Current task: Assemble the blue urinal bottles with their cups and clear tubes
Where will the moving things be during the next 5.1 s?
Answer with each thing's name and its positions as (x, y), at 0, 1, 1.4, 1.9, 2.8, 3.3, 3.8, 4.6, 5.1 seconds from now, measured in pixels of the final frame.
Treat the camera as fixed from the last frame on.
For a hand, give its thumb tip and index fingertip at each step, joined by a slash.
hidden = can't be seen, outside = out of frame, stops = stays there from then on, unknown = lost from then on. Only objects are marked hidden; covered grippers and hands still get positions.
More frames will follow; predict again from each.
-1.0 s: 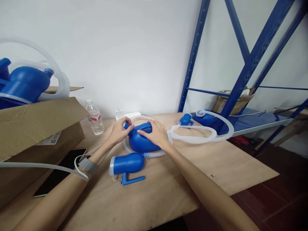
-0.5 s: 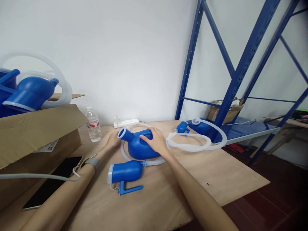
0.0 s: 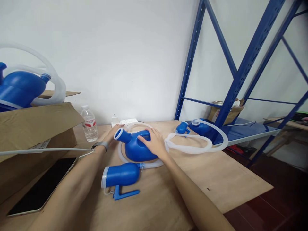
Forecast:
clear tube with cap: (120, 153) (128, 116) (124, 114) (123, 152) (123, 153) (123, 154) (123, 154) (124, 154) (122, 153)
left hand: (128, 127)/(126, 125) (120, 125)/(115, 123) (122, 128)/(112, 133) (121, 134)/(118, 133) (124, 135)/(120, 127) (132, 130)/(128, 134) (133, 129)/(127, 133) (128, 130)/(128, 132) (132, 128)/(129, 125)
right hand: (139, 136)/(144, 130) (139, 135)/(144, 130) (139, 135)/(144, 130) (138, 135)/(143, 130) (138, 135)/(144, 131) (139, 135)/(145, 131) (135, 133)/(144, 133) (132, 133)/(142, 138) (134, 129)/(143, 135)

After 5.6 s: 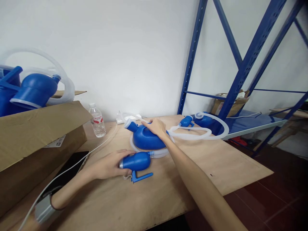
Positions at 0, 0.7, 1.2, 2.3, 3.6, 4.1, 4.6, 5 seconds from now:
blue urinal bottle: (146, 138) (146, 126) (151, 106) (167, 115) stops
blue cup with handle: (136, 162) (126, 147) (139, 120) (154, 121) stops
clear tube with cap: (133, 145) (121, 101) (147, 75) (154, 99) stops
blue urinal bottle: (204, 121) (204, 121) (204, 121) (204, 121) (204, 121) (204, 119) (196, 121) (188, 122)
blue cup with handle: (186, 121) (186, 121) (186, 121) (182, 121) (129, 132) (129, 131) (126, 132) (131, 133)
clear tube with cap: (192, 137) (192, 137) (192, 137) (189, 139) (147, 179) (149, 175) (149, 169) (150, 177)
left hand: (132, 172)/(138, 154) (122, 149)/(119, 139) (110, 143)/(107, 134) (124, 156)/(127, 144) (126, 157)/(129, 155) (127, 156)/(129, 155) stops
right hand: (142, 122)/(149, 127) (144, 147)/(134, 128) (150, 113)/(151, 98) (189, 127)/(189, 122) (154, 136)/(154, 134) (191, 126)/(199, 117) unknown

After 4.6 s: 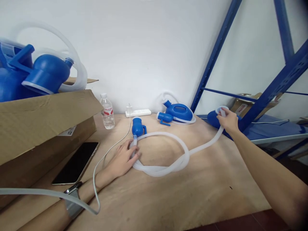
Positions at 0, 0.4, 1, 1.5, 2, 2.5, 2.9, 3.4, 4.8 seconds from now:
blue urinal bottle: (214, 122) (205, 123) (183, 142) (174, 141) (175, 143) (177, 142) (179, 144) stops
blue cup with handle: (138, 127) (143, 129) (148, 134) (151, 137) stops
clear tube with cap: (163, 171) (169, 186) outside outside outside (152, 230) outside (172, 230) (160, 204)
left hand: (139, 152)/(139, 151) (139, 153)/(141, 152) (121, 150)/(128, 150) (152, 146)/(152, 124) (159, 133)/(152, 129) (158, 126)/(152, 123) (166, 136)/(162, 125) (169, 129)/(165, 116) (162, 131)/(158, 127)

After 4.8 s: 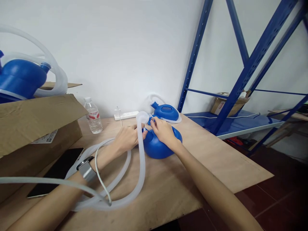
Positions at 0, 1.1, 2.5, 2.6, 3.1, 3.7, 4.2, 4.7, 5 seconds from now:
clear tube with cap: (133, 195) (139, 195) (147, 177) (148, 177) (148, 175) (148, 175) (149, 176) (146, 180) (141, 189)
left hand: (145, 130)/(143, 128) (146, 131)/(141, 137) (147, 132)/(138, 135) (147, 132)/(137, 135) (143, 135)/(141, 137) (141, 139)/(138, 138) (136, 140)/(136, 140) (137, 139)/(137, 138) (138, 135)/(138, 135)
right hand: (152, 121)/(151, 122) (152, 122)/(153, 127) (152, 123)/(152, 128) (152, 123)/(152, 128) (153, 123)/(153, 128) (153, 123)/(154, 130) (152, 123)/(153, 130) (153, 123)/(153, 129) (154, 122)/(155, 128)

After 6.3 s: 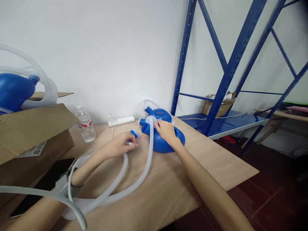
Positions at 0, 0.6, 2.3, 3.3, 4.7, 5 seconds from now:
blue urinal bottle: (166, 138) (170, 134) stops
blue cup with handle: (132, 135) (124, 136) (134, 139) (132, 140) (128, 142) (128, 141)
clear tube with cap: (131, 189) (121, 189) (119, 209) (122, 225) hidden (117, 215)
white plastic ring: (130, 144) (137, 155) stops
translucent white cup lid: hidden hidden (144, 130) (142, 131) (138, 132) (137, 132)
left hand: (139, 145)/(135, 148) (120, 141)/(115, 139) (116, 148)/(118, 149) (117, 144)/(120, 147) unknown
right hand: (156, 122)/(156, 126) (143, 129)/(141, 126) (141, 132)/(140, 130) (141, 135)/(140, 126) (146, 143)/(138, 129) (141, 139)/(137, 126)

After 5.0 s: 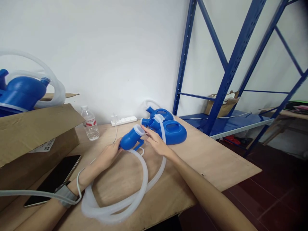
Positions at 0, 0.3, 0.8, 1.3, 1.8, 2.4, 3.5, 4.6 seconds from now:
blue cup with handle: (131, 139) (135, 147) (130, 142) (131, 144) (130, 142) (128, 138) (131, 141) (133, 139)
clear tube with cap: (120, 209) (123, 210) (121, 205) (121, 207) (123, 198) (122, 197) hidden (128, 191)
translucent white cup lid: (140, 130) (145, 142) (140, 137) (141, 140) (145, 140) (144, 140) hidden hidden
left hand: (123, 147)/(125, 139) (122, 150)/(128, 143) (115, 150)/(122, 142) (115, 152)/(123, 144) (113, 149)/(121, 140) (116, 145)/(117, 147) unknown
right hand: (143, 137)/(139, 125) (139, 138)/(136, 133) (141, 138)/(145, 123) (137, 141)/(142, 149) (143, 133)/(142, 142) (140, 142)/(140, 143) (131, 142)/(136, 131) (133, 128)/(138, 129)

